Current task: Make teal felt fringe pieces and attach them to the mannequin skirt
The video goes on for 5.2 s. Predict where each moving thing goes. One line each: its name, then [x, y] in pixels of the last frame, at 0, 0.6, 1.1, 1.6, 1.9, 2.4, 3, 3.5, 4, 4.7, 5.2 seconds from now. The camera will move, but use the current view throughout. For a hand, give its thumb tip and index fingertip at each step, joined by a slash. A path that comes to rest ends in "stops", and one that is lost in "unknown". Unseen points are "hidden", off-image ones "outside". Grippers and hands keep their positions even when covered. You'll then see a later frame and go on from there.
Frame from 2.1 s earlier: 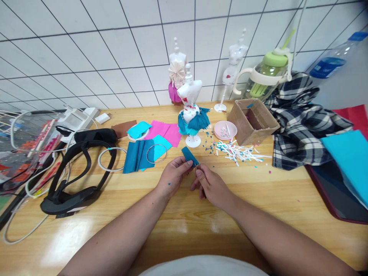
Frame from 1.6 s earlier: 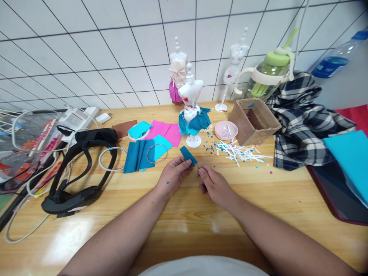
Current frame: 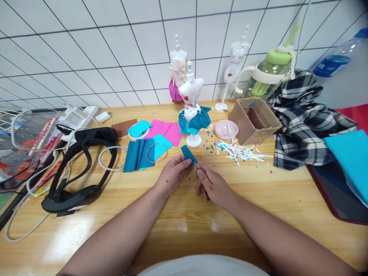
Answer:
small teal felt piece: [189, 154] [191, 157] [191, 156] [189, 156] [190, 157] [190, 156] [190, 155] [190, 155] [164, 147] [171, 147] [202, 165]
black thread snips: [200, 173] [202, 180] [202, 179] [202, 169] [202, 171] [201, 170] [201, 171] [202, 172] [203, 181] [232, 152] [218, 163]
left hand: [193, 161]/[192, 158] [195, 163]/[194, 161] [195, 163]/[194, 161] [193, 162]/[193, 159] [194, 163]/[193, 160] [194, 163]/[193, 161] [194, 162]/[194, 159] [194, 162]/[193, 160] [173, 149]/[172, 149] [178, 151]/[177, 150] [203, 173]/[198, 173]
right hand: [197, 170]/[197, 178] [197, 170]/[195, 174] [197, 169]/[194, 174] [204, 166]/[202, 174] [202, 168]/[202, 177] [202, 168]/[205, 177] [199, 170]/[197, 174] [199, 169]/[198, 175] [203, 160]/[195, 164] [232, 145]/[225, 145] [203, 169]/[204, 163]

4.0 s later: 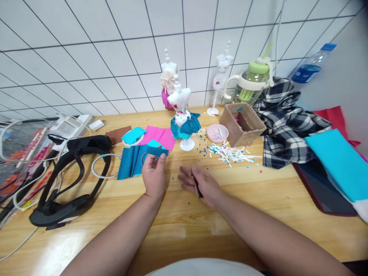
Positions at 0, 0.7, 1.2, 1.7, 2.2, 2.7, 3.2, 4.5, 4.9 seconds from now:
small teal felt piece: [158, 153] [165, 152] [195, 169] [195, 174] [198, 179] [183, 176] [181, 177] [175, 175] [175, 174]
black thread snips: [197, 185] [222, 155] [210, 166] [208, 168] [218, 164] [217, 164] [204, 174] [191, 176] [189, 181]
left hand: [167, 155]/[166, 154] [172, 156]/[171, 155] [196, 177]/[192, 176] [196, 180]/[191, 159] [194, 176]/[197, 177] [179, 172]/[184, 171] [177, 174]/[182, 174] [178, 176]/[180, 170] [178, 175]/[179, 171]
right hand: [196, 164]/[188, 169] [222, 149]/[216, 149] [196, 172]/[197, 167] [202, 170]/[199, 168] [206, 168]/[201, 162] [205, 170]/[200, 163] [191, 178]/[191, 179] [192, 177]/[190, 179] [190, 178]/[192, 187]

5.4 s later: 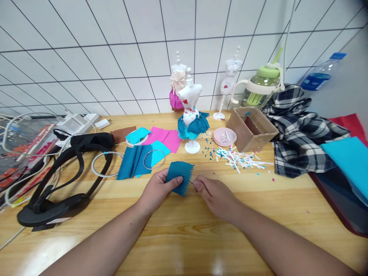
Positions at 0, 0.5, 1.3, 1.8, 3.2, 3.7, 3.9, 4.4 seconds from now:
small teal felt piece: [180, 176] [180, 176] [182, 177] [182, 177] [152, 156] [191, 191] [191, 191] [180, 196]
black thread snips: [193, 184] [193, 184] [195, 185] [194, 186] [201, 201] [216, 164] [210, 169] [198, 192]
left hand: [183, 178]/[185, 174] [183, 179]/[185, 175] [184, 180]/[186, 174] [184, 180]/[186, 175] [157, 158]/[151, 149] [180, 181]/[178, 160] [155, 171]/[157, 166] [154, 162]/[155, 161]
right hand: [195, 182]/[197, 192] [194, 183]/[196, 192] [195, 184]/[198, 194] [194, 185]/[200, 196] [189, 191]/[183, 193] [214, 162]/[212, 162] [213, 171]/[208, 164] [201, 188]/[194, 187]

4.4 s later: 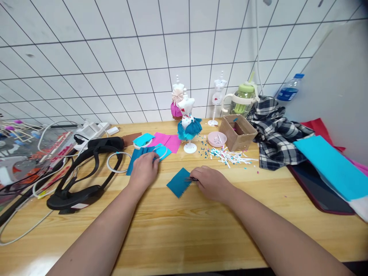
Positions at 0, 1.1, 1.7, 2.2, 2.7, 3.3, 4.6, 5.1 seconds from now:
small teal felt piece: [179, 182] [181, 172] stops
thin white tape roll: [160, 152] [178, 162] [181, 166] [179, 167] [180, 164] [178, 164] [162, 159] [162, 159]
short white tape strip: hidden hidden hidden hidden hidden hidden [189, 176] [184, 168]
left hand: [159, 159]/[159, 159] [177, 171]/[177, 170] [182, 185]/[190, 179] [181, 182]/[191, 175] [184, 177]/[187, 174] [180, 172]/[181, 177] [187, 181]/[189, 182] [183, 174]/[190, 175]
right hand: [197, 179]/[192, 179] [195, 177]/[189, 164] [191, 176]/[191, 170] [193, 176]/[192, 176] [196, 170]/[195, 173] [189, 176]/[189, 180] [195, 173]/[196, 175] [199, 167]/[196, 162]

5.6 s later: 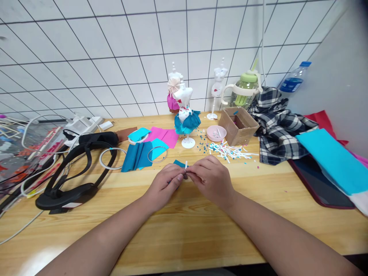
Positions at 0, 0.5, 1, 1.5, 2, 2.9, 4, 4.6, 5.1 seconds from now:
short white tape strip: [186, 167] [185, 169] [181, 168] [182, 168] [181, 171] [181, 169] [179, 170] [183, 170] [183, 170]
left hand: [184, 176]/[190, 179] [184, 176]/[187, 179] [179, 174]/[183, 178] [182, 175]/[186, 179] [183, 176]/[187, 180] [181, 174]/[185, 179] [182, 177]/[186, 181] [184, 177]/[186, 177] [183, 177]/[185, 177]

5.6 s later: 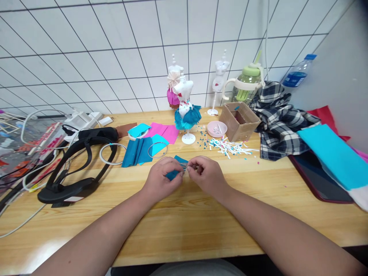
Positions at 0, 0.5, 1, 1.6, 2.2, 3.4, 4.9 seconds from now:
short white tape strip: [185, 166] [192, 162] [216, 140] [233, 111] [222, 138] hidden hidden
left hand: [182, 172]/[184, 175] [181, 171]/[178, 174] [177, 170]/[177, 174] [177, 173]/[179, 176] [178, 173]/[180, 175] [186, 172]/[187, 169] [204, 181]/[203, 161]
right hand: [190, 169]/[188, 169] [195, 162]/[193, 163] [211, 140]/[210, 141] [239, 111]/[239, 112] [230, 140]/[224, 137] [191, 170]/[190, 171] [202, 156]/[203, 158]

